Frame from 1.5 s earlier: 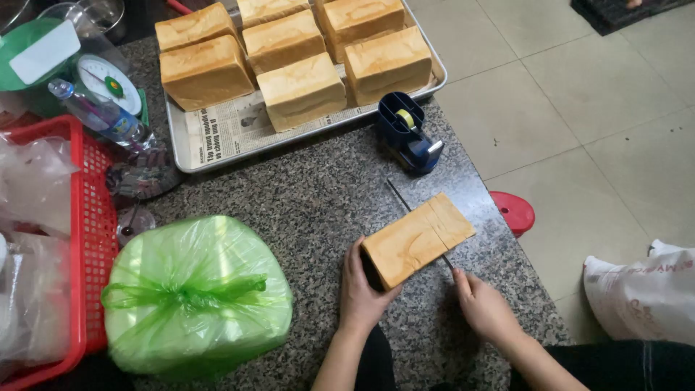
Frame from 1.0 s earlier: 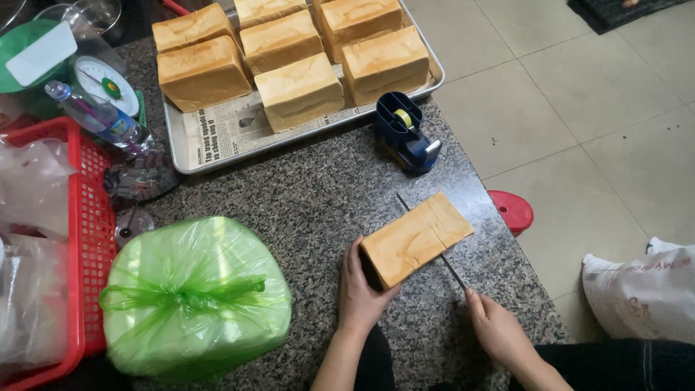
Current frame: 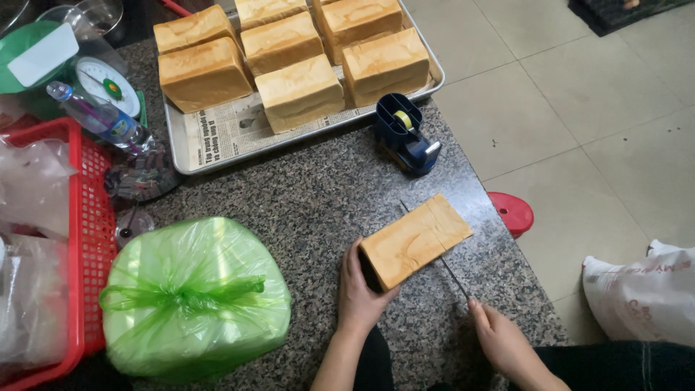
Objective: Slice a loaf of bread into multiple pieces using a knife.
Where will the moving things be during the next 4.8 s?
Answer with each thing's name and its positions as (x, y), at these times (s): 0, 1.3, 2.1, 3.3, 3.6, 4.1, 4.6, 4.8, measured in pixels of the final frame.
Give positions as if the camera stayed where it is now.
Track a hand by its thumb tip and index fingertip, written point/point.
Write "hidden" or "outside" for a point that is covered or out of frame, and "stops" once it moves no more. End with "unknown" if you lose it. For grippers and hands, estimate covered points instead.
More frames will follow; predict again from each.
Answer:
long bread knife with black handle: (447, 266) (444, 261) (437, 252) (441, 258) (440, 256) (434, 247) (444, 263) (440, 259)
right hand: (472, 305)/(475, 313) (478, 316)/(480, 322) (471, 302)/(474, 313) (475, 308)/(478, 318) (472, 303)/(473, 313) (466, 293)/(468, 303) (480, 316)/(480, 328) (473, 308)/(474, 321)

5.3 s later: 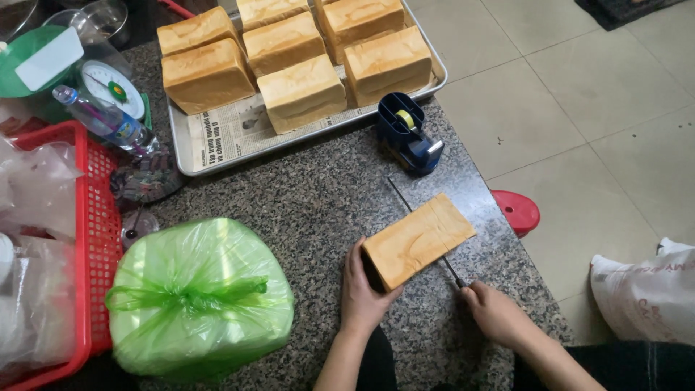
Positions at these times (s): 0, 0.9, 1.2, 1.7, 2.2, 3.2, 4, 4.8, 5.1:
long bread knife with black handle: (437, 247) (435, 244) (448, 265) (435, 243) (447, 262) (452, 269) (447, 260) (440, 251) (450, 268)
right hand: (466, 293)/(470, 305) (462, 287)/(469, 297) (482, 318)/(485, 330) (461, 283)/(465, 287) (481, 314)/(483, 322) (487, 329)/(494, 326) (475, 314)/(488, 315) (468, 297)/(480, 300) (480, 326)/(493, 328)

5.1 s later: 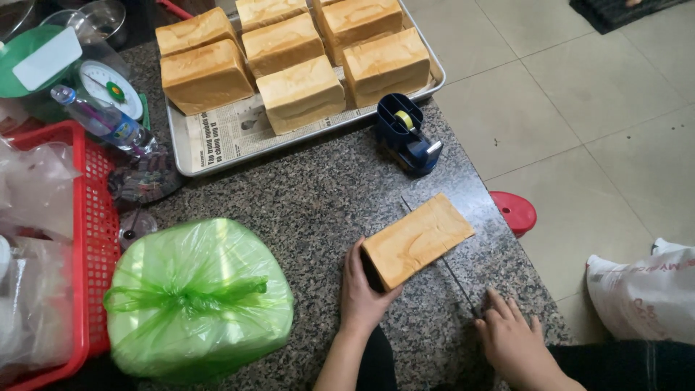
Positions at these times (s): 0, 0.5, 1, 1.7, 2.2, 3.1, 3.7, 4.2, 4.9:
long bread knife with black handle: (448, 267) (436, 246) (451, 271) (443, 256) (444, 257) (445, 261) (441, 255) (444, 260) (446, 261)
right hand: (478, 326)/(490, 327) (460, 290)/(475, 294) (481, 333)/(492, 327) (472, 307)/(481, 303) (471, 306)/(482, 305) (472, 315)/(485, 318) (470, 306)/(480, 296) (472, 312)/(483, 309) (476, 321)/(486, 318)

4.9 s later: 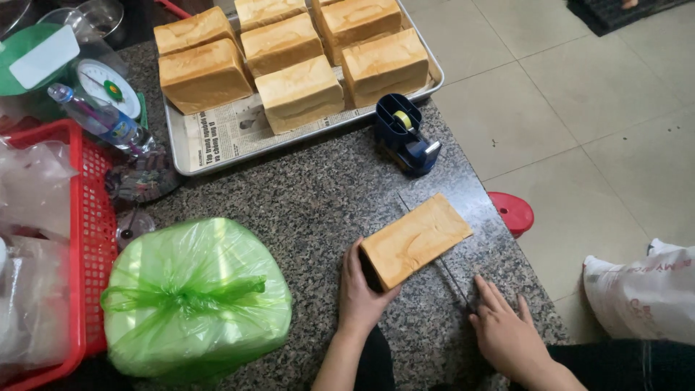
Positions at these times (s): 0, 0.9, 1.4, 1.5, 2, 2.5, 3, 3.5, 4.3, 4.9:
long bread knife with black handle: (444, 263) (444, 261) (437, 256) (435, 254) (446, 271) (436, 254) (448, 272) (436, 253) (436, 250) (448, 273)
right hand: (473, 322)/(483, 319) (473, 316)/(482, 313) (464, 308)/(476, 299) (459, 301)/(473, 302) (479, 331)/(489, 326) (459, 302)/(472, 301) (481, 330)/(492, 329) (460, 301)/(471, 300) (462, 297)/(474, 290) (479, 332)/(487, 322)

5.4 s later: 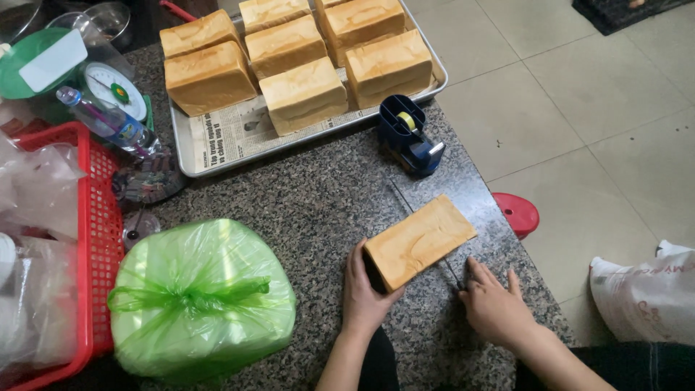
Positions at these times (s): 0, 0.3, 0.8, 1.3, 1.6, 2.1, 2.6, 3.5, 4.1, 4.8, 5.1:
long bread knife with black handle: (438, 249) (446, 261) (442, 254) (450, 268) (453, 270) (445, 260) (452, 271) (452, 272) (443, 258) (452, 270) (442, 254)
right hand: (464, 296)/(475, 288) (475, 315)/(486, 311) (471, 305)/(484, 302) (483, 330)/(492, 318) (487, 330)/(494, 317) (474, 313)/(482, 297) (485, 332)/(489, 313) (485, 334)/(490, 320) (469, 312)/(482, 306) (483, 330)/(494, 323) (470, 305)/(483, 307)

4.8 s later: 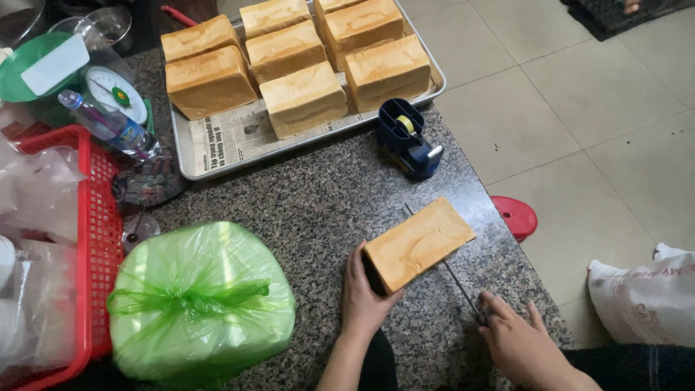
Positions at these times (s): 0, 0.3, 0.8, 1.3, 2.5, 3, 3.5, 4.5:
long bread knife with black handle: (453, 274) (442, 257) (451, 274) (444, 265) (456, 277) (447, 266) (440, 256) (448, 235)
left hand: (403, 293)/(361, 243) (404, 292)/(362, 242) (404, 292)/(362, 242) (405, 293)/(362, 243) (406, 292)/(363, 241) (406, 292)/(363, 240) (406, 292)/(362, 241) (422, 320)/(385, 281)
right hand: (483, 334)/(495, 327) (470, 309)/(484, 311) (483, 336)/(492, 321) (472, 319)/(484, 312) (488, 341)/(500, 333) (473, 317)/(488, 313) (468, 306)/(484, 305) (493, 285)/(505, 281)

